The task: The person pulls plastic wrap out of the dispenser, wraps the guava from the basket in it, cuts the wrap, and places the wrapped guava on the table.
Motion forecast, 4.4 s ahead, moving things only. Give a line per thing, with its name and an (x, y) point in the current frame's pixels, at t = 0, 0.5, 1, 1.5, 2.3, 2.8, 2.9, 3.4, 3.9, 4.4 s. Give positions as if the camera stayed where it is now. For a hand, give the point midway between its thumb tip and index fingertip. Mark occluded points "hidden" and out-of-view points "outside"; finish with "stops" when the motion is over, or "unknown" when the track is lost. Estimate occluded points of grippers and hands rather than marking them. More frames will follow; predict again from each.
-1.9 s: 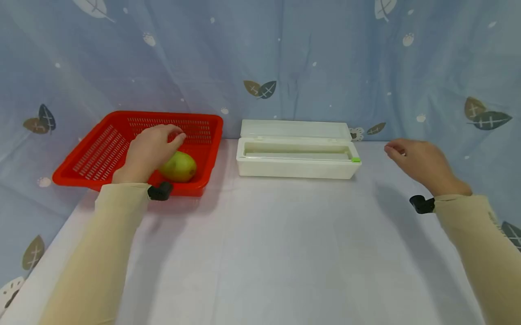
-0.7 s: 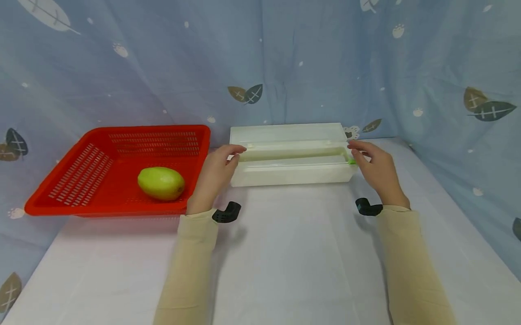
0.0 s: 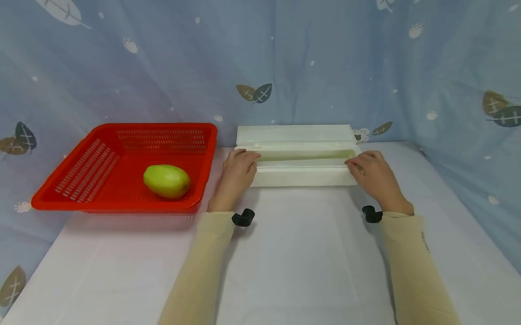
clear plastic wrap: (301, 163) (302, 164) (303, 164) (301, 162) (301, 160) (302, 155) (302, 155) (304, 165) (304, 174) (304, 175)
left hand: (255, 159) (253, 164) (255, 163) (250, 157) (247, 152) (246, 147) (245, 146) (248, 159) (251, 183) (252, 179)
right hand: (348, 164) (349, 165) (349, 164) (350, 162) (354, 157) (360, 151) (361, 151) (360, 167) (356, 178) (358, 183)

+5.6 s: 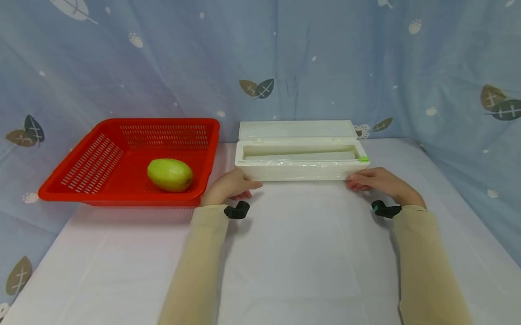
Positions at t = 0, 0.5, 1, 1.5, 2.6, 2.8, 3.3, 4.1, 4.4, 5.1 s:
left hand: (253, 191) (258, 184) (256, 182) (253, 176) (264, 175) (263, 172) (258, 175) (257, 176) (255, 173) (252, 163)
right hand: (351, 181) (353, 180) (359, 180) (357, 182) (359, 178) (360, 177) (359, 177) (359, 169) (363, 169) (364, 164)

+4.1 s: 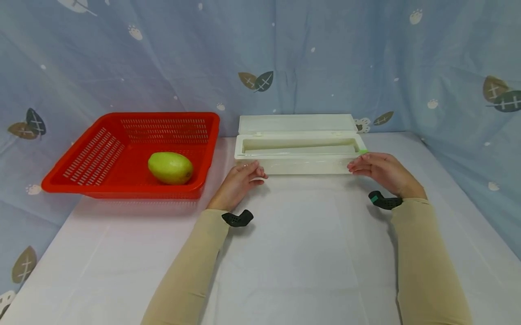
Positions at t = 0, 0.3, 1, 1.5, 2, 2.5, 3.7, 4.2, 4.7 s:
clear plastic wrap: (302, 162) (302, 161) (305, 157) (303, 156) (303, 153) (303, 152) (307, 148) (307, 144) (306, 142)
left hand: (256, 170) (254, 167) (251, 156) (251, 159) (250, 155) (249, 150) (250, 141) (247, 138) (246, 136)
right hand: (359, 162) (362, 162) (363, 158) (362, 157) (362, 155) (363, 152) (371, 142) (374, 140) (375, 138)

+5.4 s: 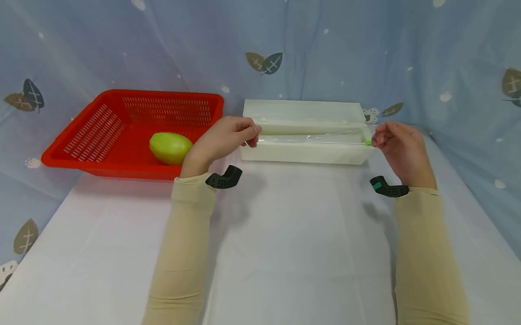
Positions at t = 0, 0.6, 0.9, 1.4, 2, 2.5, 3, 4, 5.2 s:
clear plastic wrap: (314, 136) (314, 129) (314, 128) (314, 126) (314, 123) (314, 120) stops
left hand: (255, 136) (248, 125) (248, 125) (247, 123) (246, 116) (246, 110) (248, 104) (242, 98) (237, 93)
right hand: (384, 129) (389, 125) (390, 124) (392, 122) (396, 119) (404, 114) (408, 112) (416, 109) (428, 111)

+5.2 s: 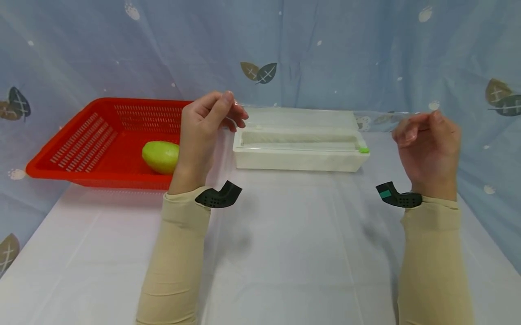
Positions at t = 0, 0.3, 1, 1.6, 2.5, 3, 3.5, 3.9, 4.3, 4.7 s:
left hand: (234, 101) (233, 101) (228, 98) (228, 96) (221, 93) (216, 94) (209, 93) (207, 93) (205, 94) (201, 95)
right hand: (419, 119) (418, 121) (426, 122) (434, 121) (453, 120) (462, 122) (469, 124) (479, 124) (484, 124) (503, 124)

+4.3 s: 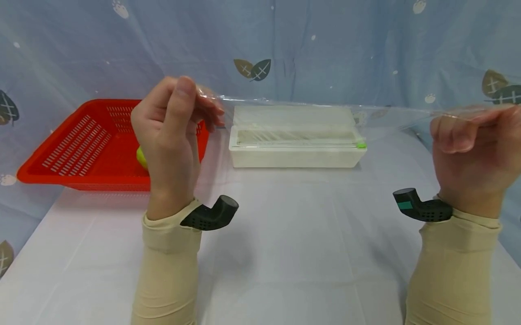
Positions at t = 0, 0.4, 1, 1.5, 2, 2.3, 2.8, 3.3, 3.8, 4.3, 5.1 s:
clear plastic wrap: (314, 120) (315, 121) (314, 134) (313, 144) (312, 153) (310, 157) (308, 168) (303, 185) (296, 199) (295, 208) (296, 216)
left hand: (195, 93) (189, 94) (193, 100) (196, 106) (215, 110) (222, 119) (233, 150) (220, 198) (220, 235) (216, 263) (213, 284)
right hand: (482, 117) (501, 116) (485, 122) (468, 131) (440, 131) (421, 137) (403, 158) (389, 207) (369, 244) (362, 272) (372, 308)

